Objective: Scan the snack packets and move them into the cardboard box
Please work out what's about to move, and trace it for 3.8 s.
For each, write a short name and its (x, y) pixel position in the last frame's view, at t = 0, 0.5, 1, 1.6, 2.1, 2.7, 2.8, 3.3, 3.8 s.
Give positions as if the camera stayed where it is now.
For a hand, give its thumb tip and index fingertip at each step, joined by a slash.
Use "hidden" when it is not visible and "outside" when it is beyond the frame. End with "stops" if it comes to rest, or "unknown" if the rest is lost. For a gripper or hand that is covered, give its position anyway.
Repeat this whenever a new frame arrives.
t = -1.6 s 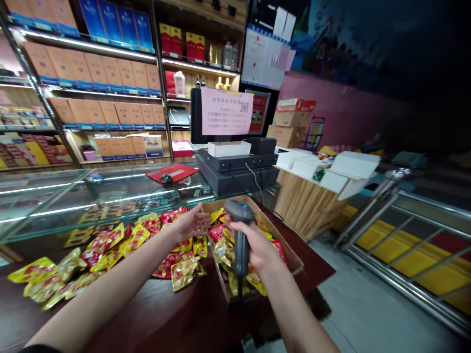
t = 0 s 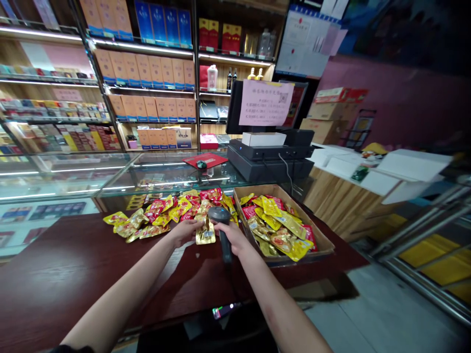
dark gray barcode scanner: (222, 228) (219, 228) (216, 226) (216, 225) (230, 209) (282, 192) (281, 194) (222, 216) (205, 232)
gold foil snack packet: (205, 231) (198, 208) (201, 202) (202, 203) (214, 210) (262, 199) stops
red snack packet: hidden hidden hidden hidden hidden hidden hidden (201, 225) (192, 227)
left hand: (206, 222)/(205, 226) (201, 202)/(197, 203) (201, 193)/(198, 194) (202, 194)/(201, 195) (214, 196)/(212, 199) (249, 173)/(258, 185) (248, 174)/(256, 187) (197, 193)/(206, 202) (185, 218)/(189, 219)
right hand: (214, 226)/(212, 223) (208, 225)/(208, 227) (206, 224)/(208, 229) (205, 224)/(207, 229) (222, 205)/(221, 202) (273, 184)/(276, 186) (272, 186)/(274, 187) (214, 212)/(216, 212) (197, 228)/(198, 228)

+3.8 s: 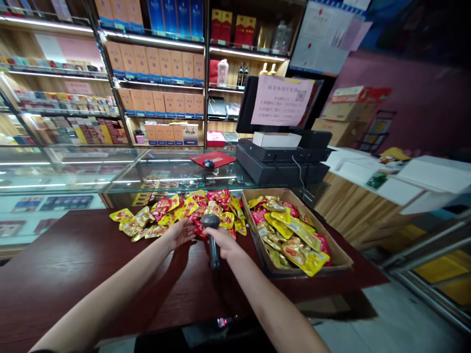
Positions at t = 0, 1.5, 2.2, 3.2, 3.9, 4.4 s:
dark gray barcode scanner: (212, 236) (226, 228) (225, 227) (291, 230) (298, 231) (228, 231)
red snack packet: (199, 230) (208, 215) (207, 212) (254, 227) (286, 245) (286, 245)
left hand: (191, 220)/(195, 221) (212, 214)/(206, 211) (210, 213)/(206, 213) (246, 193)/(256, 220) (232, 194)/(241, 216) (199, 202)/(207, 213)
right hand: (204, 232)/(205, 231) (216, 223)/(217, 230) (214, 222)/(216, 230) (279, 221)/(275, 218) (285, 223)/(280, 218) (221, 222)/(222, 223)

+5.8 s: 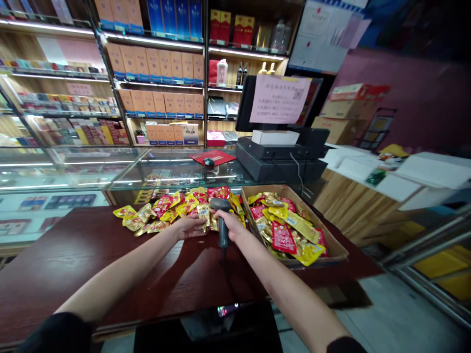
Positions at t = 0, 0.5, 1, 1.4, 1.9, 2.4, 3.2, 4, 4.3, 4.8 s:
dark gray barcode scanner: (222, 219) (219, 225) (218, 223) (239, 209) (307, 192) (277, 197) (239, 220) (230, 218) (232, 209) (227, 210)
gold foil snack packet: (207, 217) (205, 214) (204, 211) (222, 207) (287, 190) (272, 195) stops
yellow snack packet: hidden hidden hidden (223, 217) (223, 217) (223, 217) (219, 214) (215, 198) stops
right hand: (215, 215)/(213, 212) (209, 222)/(209, 227) (208, 218)/(208, 223) (231, 202)/(233, 202) (295, 184)/(302, 186) (269, 190)/(268, 190) (232, 213)/(233, 214) (221, 212)/(221, 219) (222, 205)/(222, 212) (218, 205)/(219, 211)

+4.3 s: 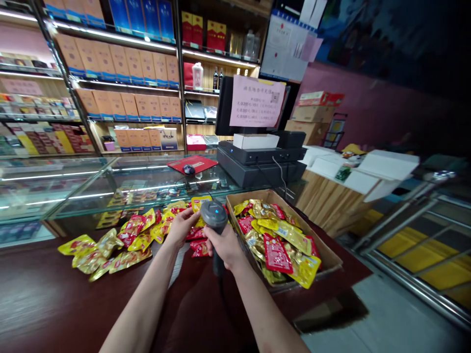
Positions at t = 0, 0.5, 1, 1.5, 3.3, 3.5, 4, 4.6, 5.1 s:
dark gray barcode scanner: (216, 231) (211, 232) (211, 231) (224, 221) hidden (223, 240) (213, 229) (210, 229) (211, 218)
red snack packet: (200, 248) (200, 248) (200, 248) (200, 248) (211, 244) (207, 236) (197, 222) (189, 217) (197, 217)
left hand: (200, 214)/(203, 209) (197, 213)/(200, 210) (198, 213)/(201, 211) (202, 207)/(209, 210) (210, 252)/(211, 245) (203, 248)/(206, 240) (195, 223)/(192, 221) (189, 215)/(186, 215) (198, 226)/(195, 222)
right hand: (204, 228)/(205, 237) (199, 229)/(201, 236) (200, 228)/(201, 235) (215, 212)/(216, 210) unknown

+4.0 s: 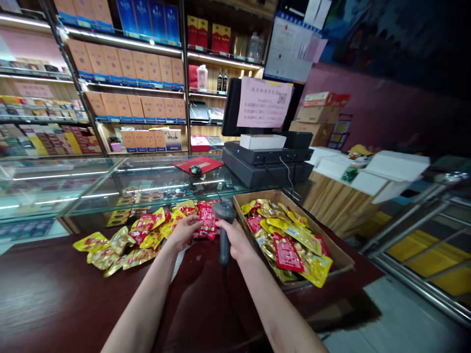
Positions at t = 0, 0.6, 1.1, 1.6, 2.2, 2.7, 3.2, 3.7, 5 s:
dark gray barcode scanner: (224, 227) (221, 227) (222, 217) (211, 227) (210, 224) (210, 224) (226, 221) (279, 200) (205, 233)
red snack packet: (207, 221) (198, 216) (206, 216) (197, 217) (197, 216) (197, 216) (206, 218) (254, 199) (255, 223)
left hand: (206, 222)/(203, 220) (200, 214)/(196, 214) (209, 225)/(205, 221) (201, 214)/(199, 208) (200, 213)/(198, 208) (200, 212)/(199, 207) (207, 213)/(206, 212) (243, 177)/(260, 197) (177, 221)/(179, 227)
right hand: (217, 222)/(217, 219) (215, 221)/(213, 215) (213, 212)/(212, 208) (199, 221)/(201, 231) (199, 220)/(202, 228) (199, 220)/(201, 227) (216, 214)/(218, 213) (274, 185)/(276, 189) (197, 224)/(198, 226)

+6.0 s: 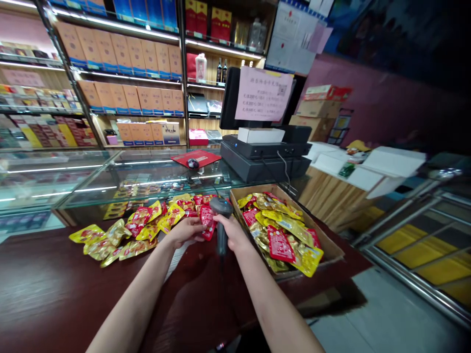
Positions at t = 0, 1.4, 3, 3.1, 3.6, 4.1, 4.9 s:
dark gray barcode scanner: (222, 223) (213, 231) (250, 207) (269, 195) (286, 196) (201, 221) (196, 224)
red snack packet: (208, 222) (200, 214) (227, 206) (244, 195) (251, 216) stops
left hand: (208, 226)/(208, 224) (203, 214)/(199, 210) (219, 190)/(229, 200) (238, 177)/(250, 190) (245, 180)/(255, 194) (159, 201)/(171, 207) (184, 229)/(182, 219)
right hand: (214, 216)/(213, 211) (204, 225)/(205, 232) (238, 197)/(239, 198) (258, 187)/(259, 188) (273, 187)/(273, 188) (188, 216)/(190, 216) (189, 219)/(190, 216)

